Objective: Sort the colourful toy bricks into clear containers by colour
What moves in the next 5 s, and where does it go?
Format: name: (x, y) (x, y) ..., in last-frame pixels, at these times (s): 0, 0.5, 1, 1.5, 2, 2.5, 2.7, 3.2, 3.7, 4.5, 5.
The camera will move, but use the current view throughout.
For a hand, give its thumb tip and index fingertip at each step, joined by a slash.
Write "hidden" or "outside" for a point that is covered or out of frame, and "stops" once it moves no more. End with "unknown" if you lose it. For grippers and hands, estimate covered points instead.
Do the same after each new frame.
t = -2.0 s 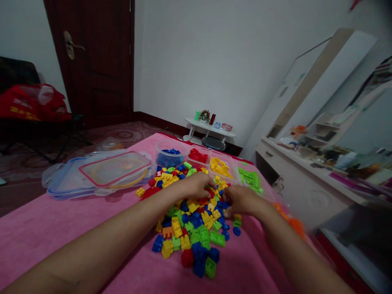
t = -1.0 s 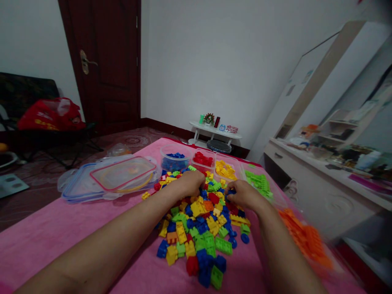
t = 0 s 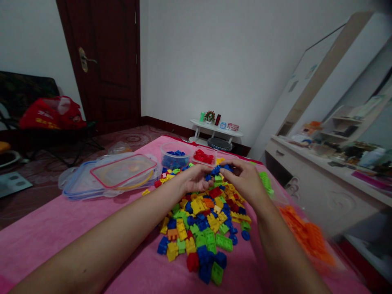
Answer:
handful of blue bricks: (216, 171) (207, 181) hidden hidden hidden hidden hidden hidden hidden hidden hidden
handful of red bricks: hidden hidden hidden hidden hidden hidden hidden (217, 195) (216, 196) (217, 183) (207, 170)
right hand: (222, 170)/(219, 166) (219, 170)/(218, 165) (221, 166)/(221, 160) (234, 163)/(230, 163) (211, 187)/(204, 176) (212, 187)/(205, 183) (215, 177)/(212, 168) (220, 180)/(216, 179) (217, 200)/(215, 196) (216, 186)/(214, 184) (220, 168)/(219, 162)

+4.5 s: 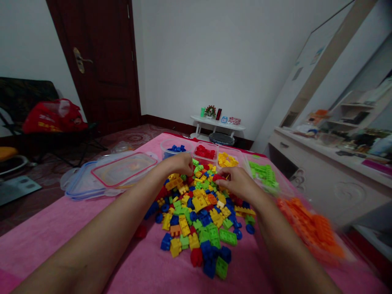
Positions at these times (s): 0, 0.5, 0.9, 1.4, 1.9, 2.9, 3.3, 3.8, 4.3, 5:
handful of red bricks: (219, 178) (208, 165) (209, 167) hidden hidden hidden hidden hidden hidden hidden
handful of red bricks: hidden hidden hidden hidden hidden (235, 194) (233, 175) (215, 174) (213, 152) hidden
left hand: (190, 175)/(190, 176) (212, 159)/(214, 162) (214, 159)/(216, 162) (212, 135)/(210, 133) (216, 166)/(216, 164) (208, 170)/(213, 169) (220, 169)/(222, 169) (222, 154)/(228, 173) (222, 143)/(219, 150) (195, 174)/(193, 171)
right hand: (218, 181)/(216, 179) (222, 162)/(220, 157) (239, 152)/(237, 150) (260, 149)/(256, 147) (247, 173)/(242, 171) (239, 200)/(232, 194) (233, 180)/(230, 177) (224, 167)/(221, 159) (245, 153)/(242, 151) (211, 182)/(205, 177)

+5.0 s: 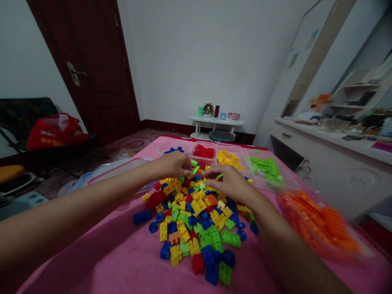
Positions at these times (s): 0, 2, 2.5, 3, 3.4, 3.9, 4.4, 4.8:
handful of yellow bricks: hidden (206, 156) (216, 162) (219, 171) (222, 169) (216, 175) hidden hidden
left hand: (192, 176)/(190, 173) (203, 153)/(207, 156) unknown
right hand: (208, 183)/(202, 178) (236, 185)/(229, 180) (229, 162)/(231, 165) (223, 159)/(226, 159) (224, 161)/(222, 159) (215, 166)/(218, 167) unknown

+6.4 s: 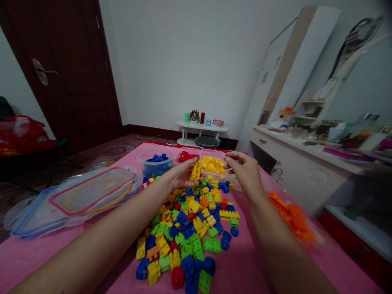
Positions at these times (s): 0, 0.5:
handful of yellow bricks: (196, 171) (212, 162)
left hand: (198, 157)/(204, 167) (222, 140)/(221, 141)

